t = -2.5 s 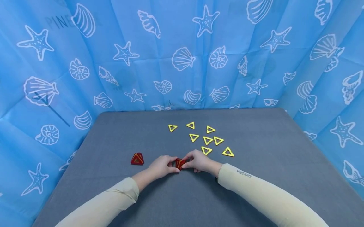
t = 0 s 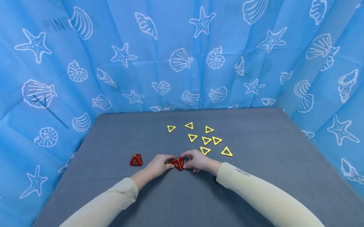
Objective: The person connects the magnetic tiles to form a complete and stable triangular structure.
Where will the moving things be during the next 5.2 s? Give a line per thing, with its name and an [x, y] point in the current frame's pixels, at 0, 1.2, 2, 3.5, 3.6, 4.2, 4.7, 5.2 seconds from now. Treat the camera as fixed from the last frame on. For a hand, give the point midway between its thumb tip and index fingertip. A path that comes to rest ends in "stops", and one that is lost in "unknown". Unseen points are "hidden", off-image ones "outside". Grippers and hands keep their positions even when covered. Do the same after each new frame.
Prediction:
red magnetic tile pyramid: [178, 163] [177, 163] [161, 164] [153, 158] stops
left hand: [179, 163] [180, 165] [164, 164] [154, 159] [154, 159] [149, 153] [160, 147] [181, 153]
right hand: [185, 162] [184, 166] [166, 162] [158, 158] [158, 158] [169, 158] [191, 155] [208, 150]

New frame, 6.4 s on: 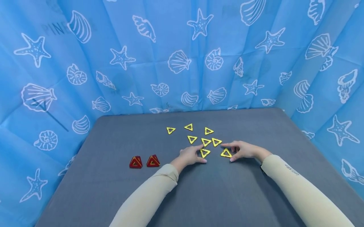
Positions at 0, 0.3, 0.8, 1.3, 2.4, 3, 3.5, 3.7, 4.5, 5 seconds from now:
yellow triangular magnetic tile: [205, 153] [205, 153] [204, 153] [203, 156] [183, 168] [182, 172] [183, 172] [183, 172] [186, 175] [186, 175]
yellow triangular magnetic tile: [226, 153] [226, 153] [226, 153] [228, 153] [205, 161] [194, 170] [190, 170] [190, 171] [188, 165] [185, 165]
left hand: [208, 152] [209, 153] [209, 154] [208, 157] [189, 172] [188, 173] [189, 173] [189, 173] [188, 168] [187, 169]
right hand: [229, 152] [229, 153] [229, 154] [232, 155] [211, 160] [199, 169] [196, 170] [196, 170] [193, 161] [190, 159]

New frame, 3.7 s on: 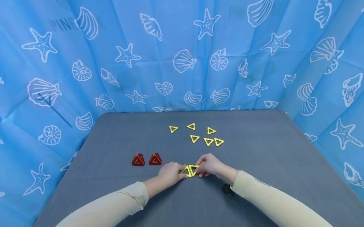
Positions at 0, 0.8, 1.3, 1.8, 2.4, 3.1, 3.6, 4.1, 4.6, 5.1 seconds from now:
yellow triangular magnetic tile: [193, 170] [190, 165] [188, 164] [186, 165] [184, 167] [184, 168] [184, 167] [185, 166] [185, 165] [185, 163]
yellow triangular magnetic tile: [173, 129] [173, 129] [173, 129] [173, 129] [173, 129] [173, 129] [174, 129] [186, 132] [200, 144] [201, 156]
right hand: [199, 169] [196, 160] [192, 158] [196, 147] [179, 128] [174, 130] [176, 130] [187, 133] [202, 141] [203, 153]

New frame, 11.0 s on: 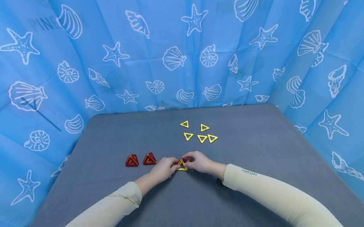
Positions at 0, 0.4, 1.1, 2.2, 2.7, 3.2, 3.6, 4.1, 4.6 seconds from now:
yellow triangular magnetic tile: [185, 124] [185, 124] [185, 124] [185, 124] [185, 124] [183, 124] [185, 123] [188, 123] [193, 125]
right hand: [186, 163] [188, 164] [190, 162] [190, 122] [188, 124] [188, 124] [189, 124] [194, 123] [198, 124]

